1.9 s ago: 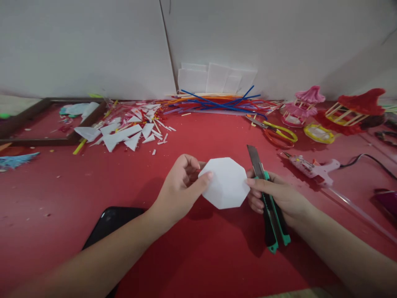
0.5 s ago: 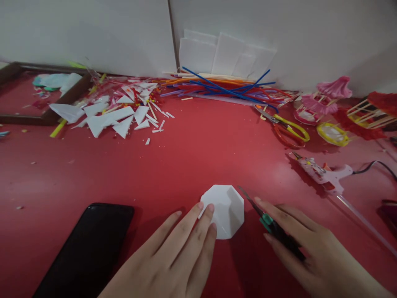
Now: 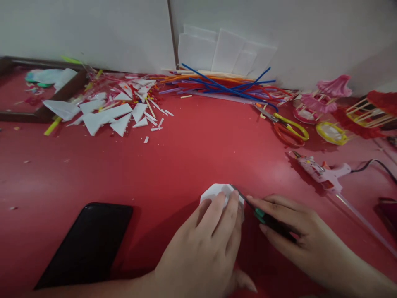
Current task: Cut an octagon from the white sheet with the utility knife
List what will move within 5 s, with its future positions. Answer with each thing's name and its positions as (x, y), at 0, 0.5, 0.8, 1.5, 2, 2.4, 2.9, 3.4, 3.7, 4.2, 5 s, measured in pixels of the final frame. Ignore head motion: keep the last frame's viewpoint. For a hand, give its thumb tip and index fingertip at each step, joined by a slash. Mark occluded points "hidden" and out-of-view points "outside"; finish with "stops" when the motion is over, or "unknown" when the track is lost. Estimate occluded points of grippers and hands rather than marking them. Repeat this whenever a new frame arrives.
green and black utility knife: (273, 223) (273, 222) (274, 222) (276, 224) (276, 229) (273, 227) (276, 231) (289, 250) (308, 272) (292, 233) (296, 238)
thin white offcut strip: hidden hidden hidden hidden hidden hidden hidden hidden (245, 198) (248, 190) (253, 184)
left hand: (258, 277)/(242, 208) (231, 226)/(240, 202) (230, 230)/(241, 202) (229, 226)/(239, 201) (230, 225)/(240, 201) (231, 224)/(240, 202) (228, 225)/(239, 201) (231, 228)/(240, 201) (234, 228)/(240, 201) (214, 213)/(223, 194) (222, 227)/(233, 193)
right hand: (264, 221)/(244, 200) (265, 220)/(242, 197) (266, 220)/(242, 197) (268, 222)/(241, 197) (267, 223)/(240, 199) (266, 221)/(238, 195) (269, 225)/(239, 198) (281, 241)/(248, 210) (301, 264)/(267, 226) (281, 228)/(260, 199) (281, 229)/(263, 197)

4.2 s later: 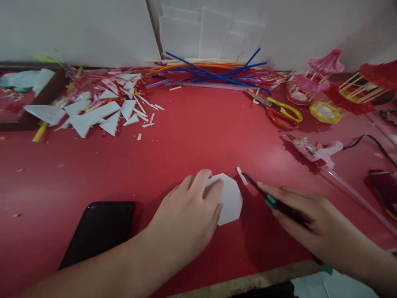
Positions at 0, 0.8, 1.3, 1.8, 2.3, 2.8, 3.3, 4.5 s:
white octagon sheet: (223, 199) (219, 188) (221, 192) (223, 192) stops
green and black utility knife: (285, 210) (289, 214) (263, 207) (263, 211) (263, 210) (263, 210) (264, 210) (275, 223)
left hand: (213, 201)/(220, 182) (221, 212)/(229, 180) (225, 205)/(224, 182) (225, 206)/(228, 181) (226, 205)/(228, 181) (224, 206)/(227, 181) (222, 205)/(227, 182) (229, 205)/(228, 180)
right hand: (276, 207)/(255, 183) (275, 208)/(258, 181) (257, 205)/(237, 180) (257, 207)/(234, 185) (257, 209)/(233, 185) (258, 208)/(234, 185) (258, 207)/(231, 185) (270, 220)/(240, 193)

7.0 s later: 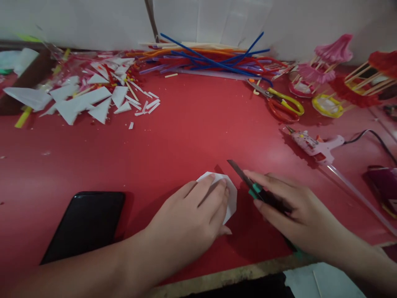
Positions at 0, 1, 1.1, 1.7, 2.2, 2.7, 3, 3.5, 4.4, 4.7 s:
white octagon sheet: (217, 196) (220, 197) (220, 197) (221, 197) (220, 197) (221, 197) (221, 198) (221, 197) (209, 191) (209, 187)
green and black utility knife: (270, 200) (268, 211) (268, 211) (269, 217) (268, 216) (268, 214) (271, 218) (286, 235) (279, 214) (268, 210)
thin white offcut strip: hidden hidden hidden hidden hidden hidden hidden (232, 179) (242, 172) (242, 172)
left hand: (228, 228)/(228, 191) (232, 225)/(230, 192) (232, 226)/(230, 192) (225, 219)/(232, 192) (230, 221)/(232, 193) (229, 220)/(233, 192) (229, 221)/(232, 192) (234, 221)/(233, 190) (218, 212)/(227, 195) (213, 222)/(230, 202)
right hand: (259, 198)/(243, 174) (264, 210)/(239, 184) (264, 211)/(239, 184) (264, 214)/(234, 186) (264, 212)/(234, 185) (264, 212)/(234, 186) (268, 214)/(237, 189) (283, 229)/(250, 201) (273, 210)/(249, 182) (263, 206)/(240, 177)

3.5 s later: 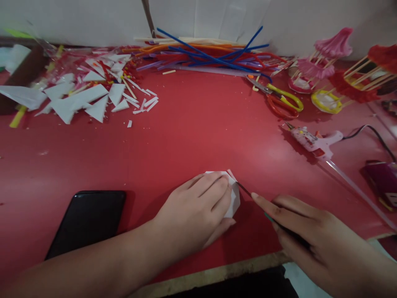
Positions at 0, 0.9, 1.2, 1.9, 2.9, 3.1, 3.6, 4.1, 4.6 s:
white octagon sheet: (221, 194) (210, 188) (210, 184) (214, 192) stops
green and black utility knife: (286, 229) (279, 209) (268, 205) (266, 208) (264, 207) (266, 210) stops
thin white offcut strip: (232, 175) (242, 169) stops
left hand: (234, 217)/(233, 187) (219, 208)/(227, 192) (214, 218)/(230, 198) (222, 216)/(229, 188) stops
right hand: (283, 224)/(250, 197) (272, 206)/(249, 178) (263, 202)/(240, 173) (262, 207)/(234, 180) (261, 205)/(233, 181) (261, 206)/(233, 182) stops

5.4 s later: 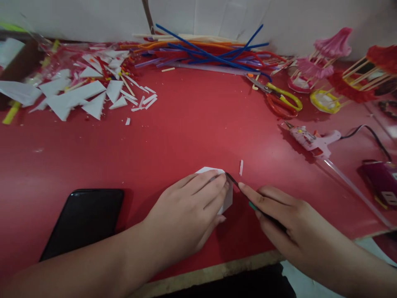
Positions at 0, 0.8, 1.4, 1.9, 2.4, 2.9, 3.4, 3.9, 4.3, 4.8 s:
white octagon sheet: (213, 190) (214, 189) (205, 186) (204, 184) (212, 191) stops
green and black utility knife: (268, 216) (285, 236) (286, 208) (270, 205) (263, 209) (263, 210) (265, 211) (262, 215) (264, 215) (260, 210)
thin white offcut strip: (241, 167) (241, 167) (245, 160) stops
thin white offcut strip: hidden (235, 180) (247, 165) stops
left hand: (222, 210)/(229, 186) (221, 212)/(233, 186) (224, 218)/(228, 194) (216, 223)/(236, 202) (220, 212)/(225, 184) (223, 214)/(227, 184) (221, 213)/(227, 184) (218, 210)/(226, 186) stops
right hand: (263, 215)/(236, 187) (277, 231)/(252, 198) (278, 204)/(259, 177) (264, 203)/(243, 177) (257, 206)/(234, 178) (258, 209)/(232, 183) (259, 210)/(233, 183) (258, 213)/(230, 185) (259, 210)/(229, 185) (257, 208)/(228, 182)

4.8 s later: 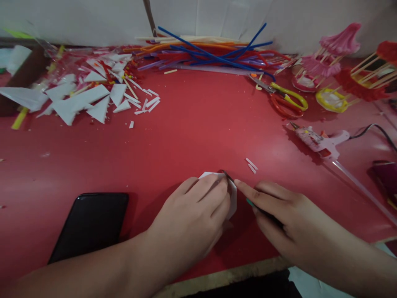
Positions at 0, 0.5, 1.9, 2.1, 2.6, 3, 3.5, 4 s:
white octagon sheet: (217, 195) (217, 195) (217, 195) (217, 195) (217, 195) (217, 195) (209, 189) (213, 192)
green and black utility knife: (266, 214) (272, 219) (282, 222) (276, 223) (275, 222) (295, 246) (286, 213) (282, 219)
thin white offcut strip: hidden hidden (230, 179) (230, 178) (231, 177) (236, 187) (242, 162) (230, 166)
left hand: (226, 214)/(232, 189) (226, 214)/(233, 188) (227, 217)/(233, 188) (226, 216)/(233, 188) (228, 216)/(233, 188) (232, 216)/(234, 188) (218, 223)/(231, 209) (218, 199)/(239, 180)
right hand: (263, 211)/(233, 185) (268, 215)/(236, 189) (276, 218)/(247, 186) (271, 217)/(241, 187) (271, 219)/(241, 192) (291, 240)/(256, 208) (280, 212)/(257, 183) (273, 213)/(252, 185)

